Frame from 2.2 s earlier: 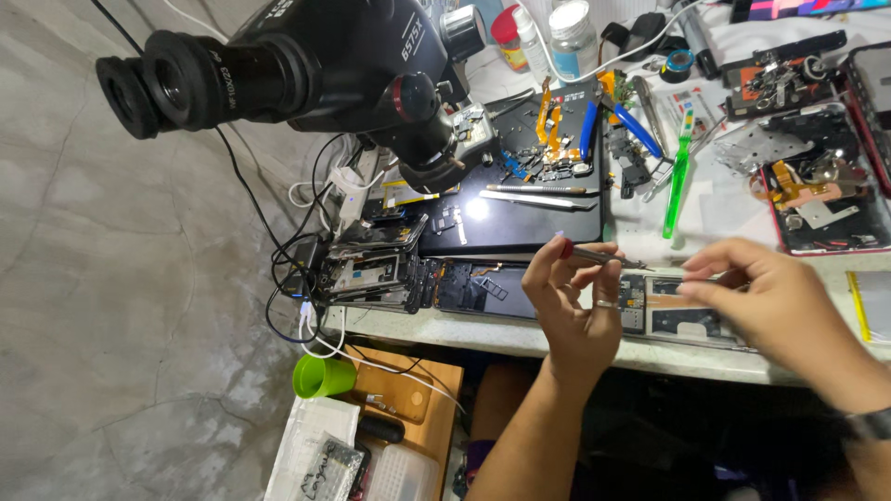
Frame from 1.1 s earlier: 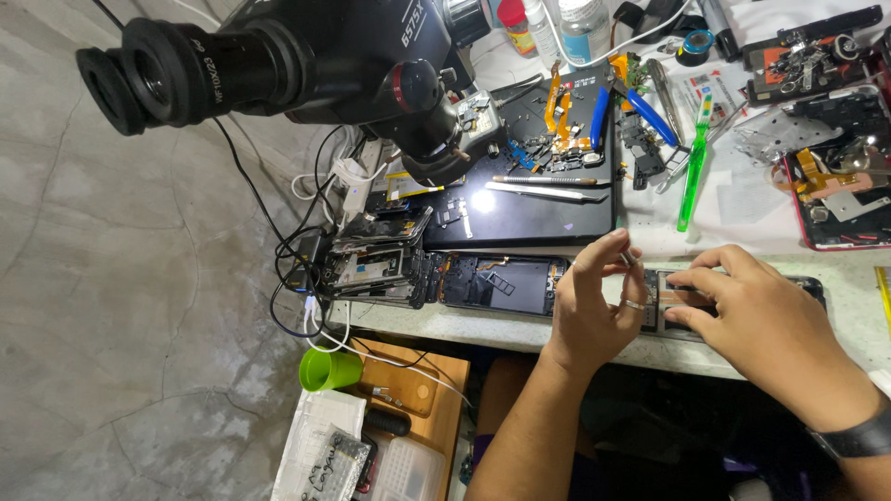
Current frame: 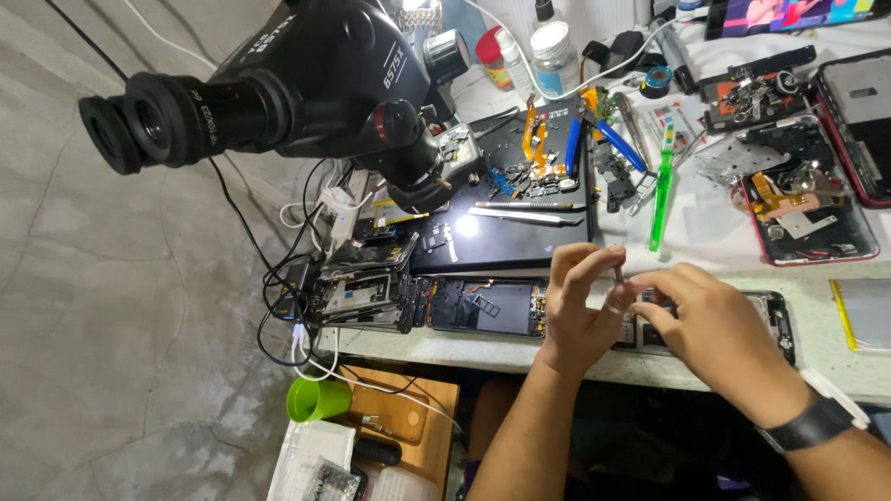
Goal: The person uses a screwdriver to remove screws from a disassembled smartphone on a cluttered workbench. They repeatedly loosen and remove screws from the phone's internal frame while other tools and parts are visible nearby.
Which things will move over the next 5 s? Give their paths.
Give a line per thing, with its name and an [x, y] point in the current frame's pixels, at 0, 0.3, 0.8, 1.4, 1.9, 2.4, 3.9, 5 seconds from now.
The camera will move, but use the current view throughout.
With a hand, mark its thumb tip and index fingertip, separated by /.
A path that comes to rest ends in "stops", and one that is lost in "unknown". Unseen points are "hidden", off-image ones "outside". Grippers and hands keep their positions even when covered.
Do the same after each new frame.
precision screwdriver with red cap: [618, 276] [617, 271] [619, 282] [623, 282] [623, 283] [621, 284] [592, 267] [604, 278]
left hand: [628, 277]/[613, 250] [621, 271]/[610, 246] [618, 273]/[616, 246] [619, 274]/[620, 247] [632, 273]/[623, 249] [635, 279]/[632, 255] [591, 270]/[539, 240] [606, 284]/[555, 255]
right hand: [637, 310]/[633, 285] [631, 309]/[629, 291] [628, 307]/[634, 295] [633, 309]/[638, 297] [632, 312]/[637, 294] [637, 311]/[636, 295] [671, 297]/[665, 282] [664, 306]/[663, 281]

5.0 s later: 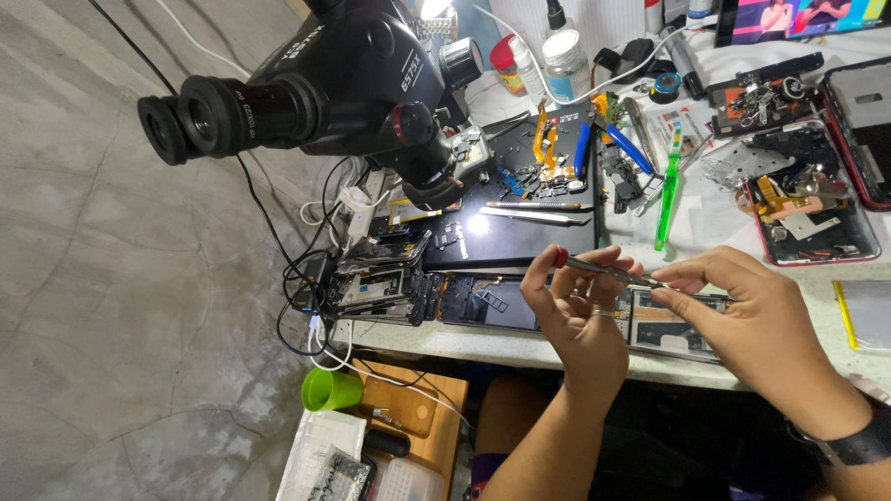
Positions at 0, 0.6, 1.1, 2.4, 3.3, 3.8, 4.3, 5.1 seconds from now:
precision screwdriver with red cap: [604, 271] [631, 279] [574, 270] [599, 297] [611, 299] [613, 287] [602, 283] [610, 291]
left hand: [606, 278]/[557, 249] [637, 290]/[601, 262] [579, 278]/[522, 254] [614, 303]/[560, 290] [628, 300]/[588, 285] [630, 287]/[591, 269] [623, 288]/[574, 266] [626, 292]/[586, 281]
right hand: [662, 300]/[662, 275] [668, 303]/[672, 286] [674, 283]/[676, 281] [662, 303]/[664, 290] [659, 302]/[661, 290] [666, 313]/[661, 297] [648, 305]/[657, 301] [645, 315]/[660, 295]

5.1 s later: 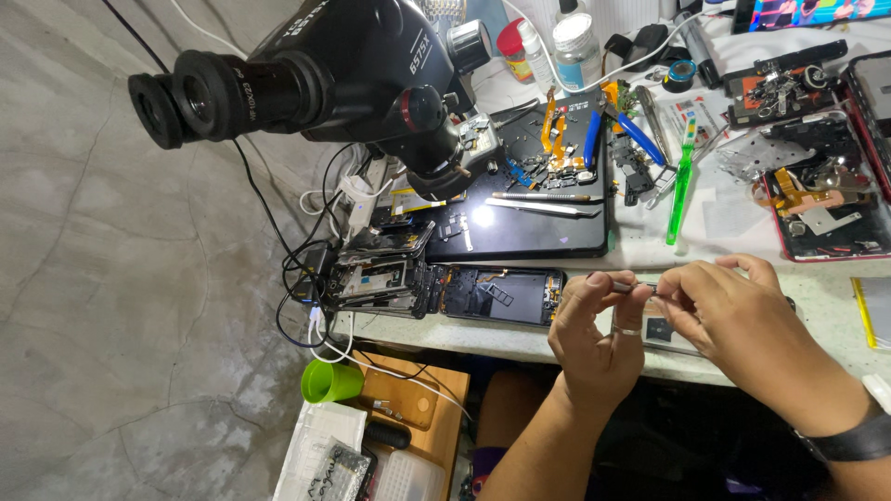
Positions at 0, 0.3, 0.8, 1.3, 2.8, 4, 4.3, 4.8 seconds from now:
precision screwdriver with red cap: [624, 287] [632, 286] [620, 290] [622, 289] [588, 262] [600, 265] stops
left hand: [640, 288]/[600, 276] [649, 289]/[618, 278] [640, 292]/[597, 283] [643, 289]/[600, 277] [591, 262]/[571, 235] [605, 268]/[596, 238] [614, 265]/[593, 240] [609, 261]/[599, 235]
right hand: [655, 312]/[672, 291] [653, 314]/[668, 289] [653, 313]/[673, 298] [655, 311]/[672, 296] [640, 330]/[633, 300] [640, 333]/[632, 301] [640, 334]/[632, 300] [645, 315]/[641, 291]

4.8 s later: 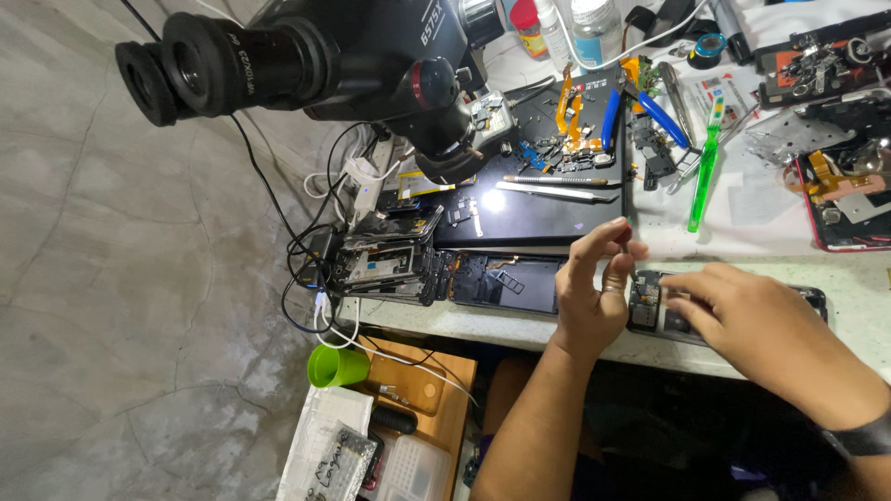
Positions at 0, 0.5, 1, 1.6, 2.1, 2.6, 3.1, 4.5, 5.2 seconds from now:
precision screwdriver with red cap: [625, 249] [645, 261] [645, 258] [648, 258] [637, 257] [588, 255] [610, 266] [598, 263] [625, 293]
left hand: [631, 251]/[623, 223] [646, 255]/[639, 229] [653, 260]/[641, 233] [653, 262]/[644, 233] [642, 251]/[624, 222] [599, 255]/[534, 235] [633, 263]/[558, 242] [622, 260]/[562, 237] [650, 296]/[566, 286]
right hand: [666, 307]/[662, 282] [648, 295]/[651, 278] [650, 294]/[647, 274] [646, 293]/[650, 276] [650, 297]/[652, 280] [677, 284]/[673, 266] [693, 301]/[686, 277] [698, 278]/[701, 279] [729, 281]/[727, 253]

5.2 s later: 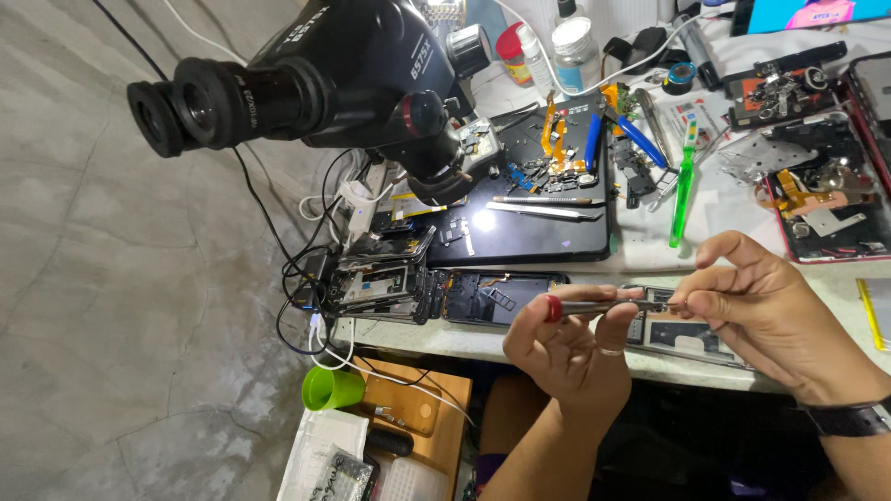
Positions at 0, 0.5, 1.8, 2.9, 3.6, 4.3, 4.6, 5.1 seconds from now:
precision screwdriver with red cap: [601, 306] [610, 305] [602, 284] [620, 262] [624, 262] [631, 259] stops
left hand: [625, 309]/[546, 300] [636, 309]/[559, 297] [628, 292]/[556, 266] [634, 265]/[604, 236] [637, 266]/[616, 235] [642, 259]/[624, 230] [641, 261]/[628, 230] [635, 261]/[631, 230]
right hand: [703, 292]/[699, 266] [700, 293]/[699, 266] [684, 295]/[679, 267] [656, 335]/[657, 309] [660, 336]/[659, 310] [641, 307]/[648, 281] stops

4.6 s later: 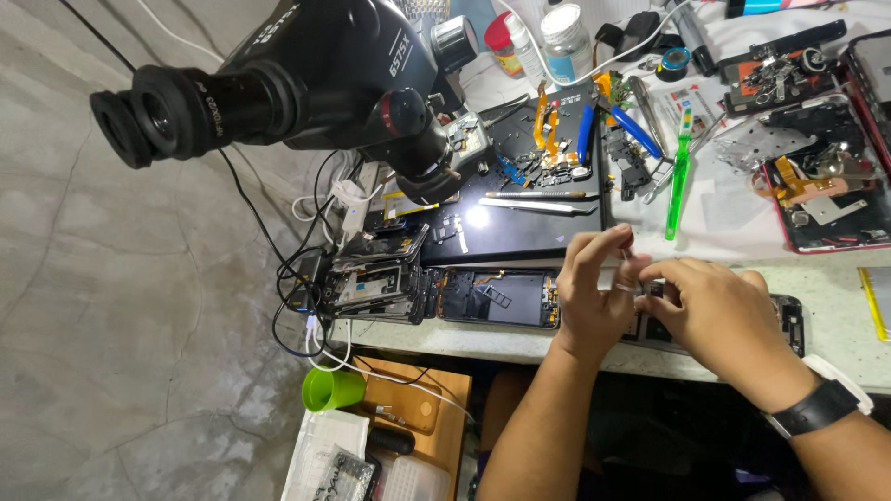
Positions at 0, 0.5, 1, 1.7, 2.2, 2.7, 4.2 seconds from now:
precision screwdriver with red cap: [628, 256] [632, 255] [632, 260] [629, 258] [629, 259] [633, 263] [586, 254]
left hand: [638, 259]/[623, 228] [631, 259]/[626, 228] [634, 257]/[629, 226] [635, 253]/[623, 224] [628, 262]/[623, 226] [642, 264]/[629, 234] [599, 254]/[542, 233]
right hand: [638, 305]/[644, 278] [638, 306]/[645, 282] [637, 307]/[647, 286] [635, 307]/[647, 284] [638, 302]/[645, 281] [646, 300]/[650, 280] [694, 274]/[687, 265]

